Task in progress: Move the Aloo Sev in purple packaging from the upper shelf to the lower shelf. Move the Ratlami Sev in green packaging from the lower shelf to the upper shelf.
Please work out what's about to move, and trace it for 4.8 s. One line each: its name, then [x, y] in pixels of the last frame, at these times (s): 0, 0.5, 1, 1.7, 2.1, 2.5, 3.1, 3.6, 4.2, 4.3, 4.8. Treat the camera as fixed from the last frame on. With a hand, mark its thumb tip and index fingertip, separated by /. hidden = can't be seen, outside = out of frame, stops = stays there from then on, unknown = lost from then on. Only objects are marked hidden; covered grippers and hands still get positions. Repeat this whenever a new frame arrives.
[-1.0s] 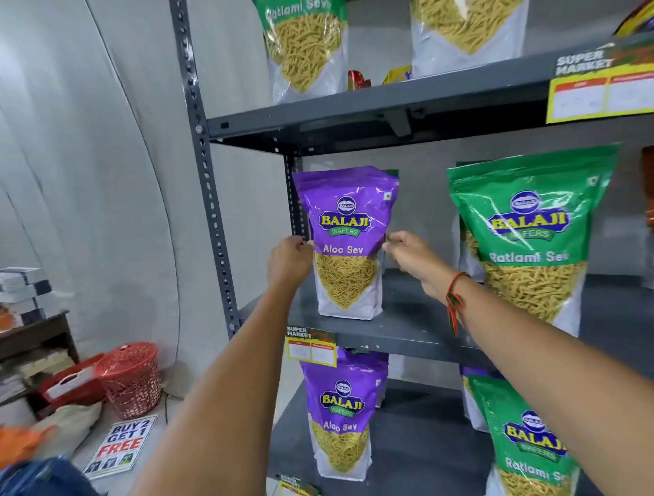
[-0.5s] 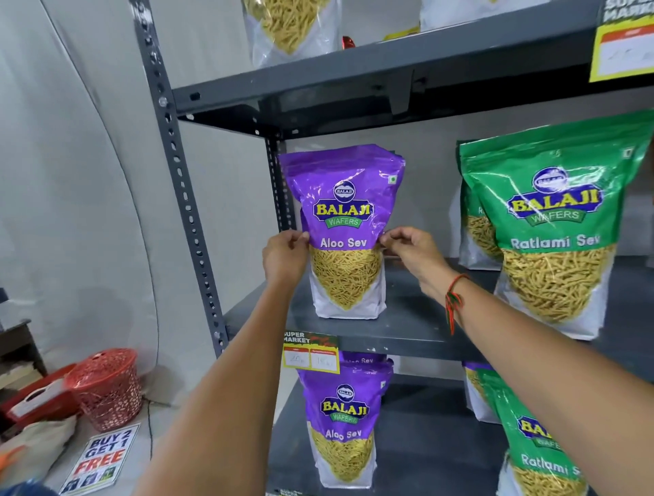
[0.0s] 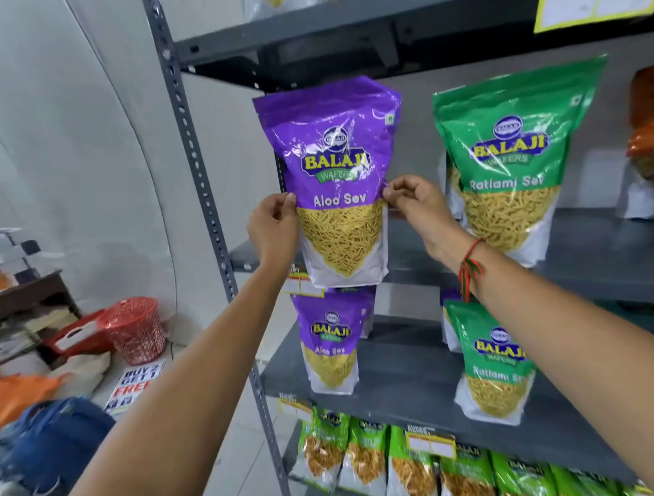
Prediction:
purple Balaji Aloo Sev packet: [337, 186] [371, 324] [397, 353] [402, 358] stops
green Balaji Ratlami Sev packet: [498, 363] [498, 363] [498, 363] [498, 363] [498, 363] [498, 360] [521, 405] [458, 290] [365, 179] stops
left hand: [290, 193]/[296, 200] [329, 331]/[334, 336] [360, 347]/[366, 358] [385, 356]/[386, 369] [460, 361]/[461, 371] [462, 346]/[465, 357] [476, 383]/[478, 395] [402, 271]/[405, 276] [321, 158]/[326, 169] [322, 162]/[326, 174] [367, 249]/[345, 222]
right hand: [383, 192]/[385, 191] [421, 328]/[425, 328] [440, 355]/[430, 358] [452, 361]/[450, 359] [545, 374]/[550, 381] [534, 368]/[529, 364] [572, 413]/[568, 412] [523, 299]/[517, 297] [407, 178]/[404, 181] [405, 182]/[402, 184] [369, 248]/[388, 213]

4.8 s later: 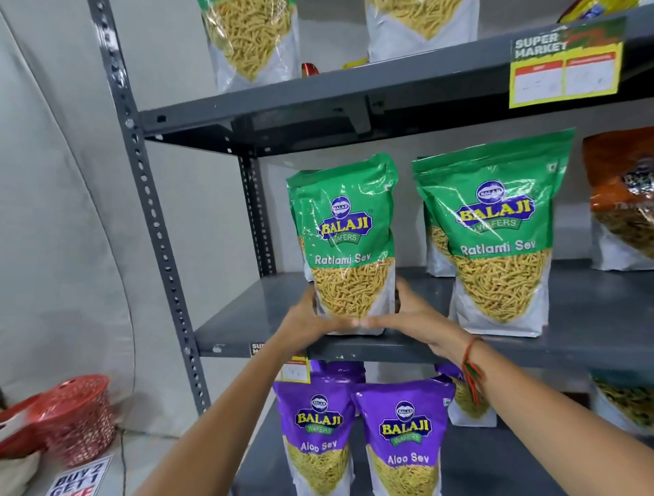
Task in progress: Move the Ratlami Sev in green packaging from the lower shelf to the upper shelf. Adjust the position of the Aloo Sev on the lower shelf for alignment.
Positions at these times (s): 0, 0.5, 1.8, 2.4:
purple Balaji Aloo Sev packet: [405, 445] [405, 445] [404, 444] [490, 449]
green Balaji Ratlami Sev packet: [347, 248] [311, 247] [311, 270] [311, 270]
left hand: [358, 324]/[330, 290] [320, 321]/[299, 292] outside/[375, 482] outside/[466, 484]
right hand: [361, 324]/[376, 280] [319, 322]/[341, 278] outside/[426, 468] outside/[512, 487]

